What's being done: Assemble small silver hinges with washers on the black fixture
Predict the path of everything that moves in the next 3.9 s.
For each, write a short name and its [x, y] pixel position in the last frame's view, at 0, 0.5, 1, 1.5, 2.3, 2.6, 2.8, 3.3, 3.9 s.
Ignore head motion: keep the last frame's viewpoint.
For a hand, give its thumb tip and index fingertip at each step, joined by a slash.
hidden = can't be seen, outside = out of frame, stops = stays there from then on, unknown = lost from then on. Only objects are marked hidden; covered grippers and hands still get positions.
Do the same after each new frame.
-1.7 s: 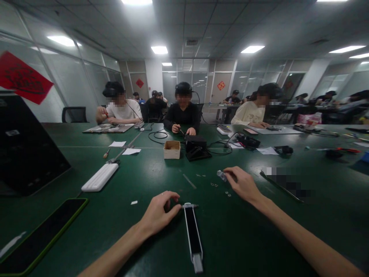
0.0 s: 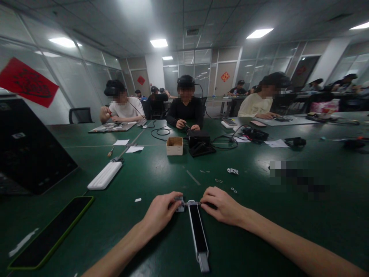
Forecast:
small silver hinge bracket: [180, 205] [180, 203] hidden hidden hidden hidden hidden [188, 207] [185, 204]
small silver hinge bracket: [232, 171] [231, 171] [213, 178] [201, 200] [203, 203] [205, 206] [207, 205] stops
black fixture with silver frame: [198, 232] [196, 231] [197, 231] [197, 232] [200, 233] [199, 231] [202, 231] [202, 229] [200, 224]
left hand: [180, 202]/[184, 198] [180, 205]/[184, 200] [182, 208]/[183, 208] [181, 207]/[183, 209] [183, 208]/[184, 208] [184, 208]/[186, 207] [184, 207]/[187, 206] stops
right hand: [203, 206]/[201, 206] [230, 173]/[229, 170] [218, 183]/[216, 182] [203, 206]/[199, 204] [204, 208]/[201, 206] [204, 205]/[204, 204] [205, 203]/[204, 204] [223, 175]/[222, 174] [223, 180]/[222, 183]

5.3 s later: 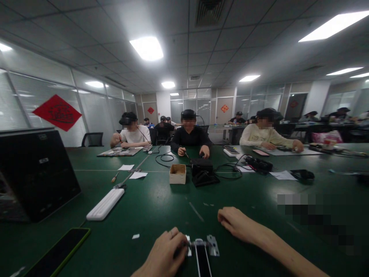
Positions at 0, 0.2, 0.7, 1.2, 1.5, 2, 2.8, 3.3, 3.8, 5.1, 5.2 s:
black fixture with silver frame: [203, 262] [202, 260] outside outside outside outside outside outside outside outside [207, 276]
left hand: [182, 248]/[188, 247] [182, 249]/[188, 247] [186, 247]/[189, 247] [187, 246]/[190, 247] [186, 245]/[190, 246] [184, 242]/[187, 241] [188, 239]/[192, 239] [185, 248]/[188, 246] [188, 246]/[190, 244] [190, 243]/[191, 244] [190, 243]/[191, 243]
right hand: [224, 223]/[220, 225] [225, 222]/[221, 223] [216, 240]/[212, 240] [210, 246]/[209, 245] [215, 232]/[213, 230] [225, 217]/[221, 217] [192, 242]/[189, 241] [201, 235]/[197, 234] [214, 246]/[212, 245] [258, 202]/[255, 198] [283, 197]/[282, 196]

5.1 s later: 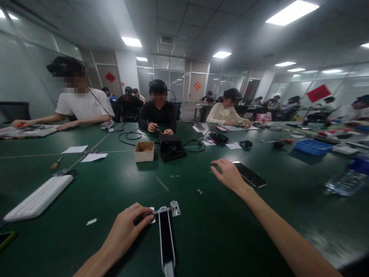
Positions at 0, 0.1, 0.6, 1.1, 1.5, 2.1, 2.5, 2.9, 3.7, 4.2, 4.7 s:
right hand: [214, 169]/[213, 166] [232, 163]/[231, 162] [257, 172]/[254, 169] [257, 173]/[253, 169] [254, 170]/[251, 170] [255, 172]/[252, 171] [253, 170]/[252, 168] [201, 193]/[199, 187] [178, 207]/[176, 205] [175, 210]/[174, 208] [175, 209]/[173, 210]

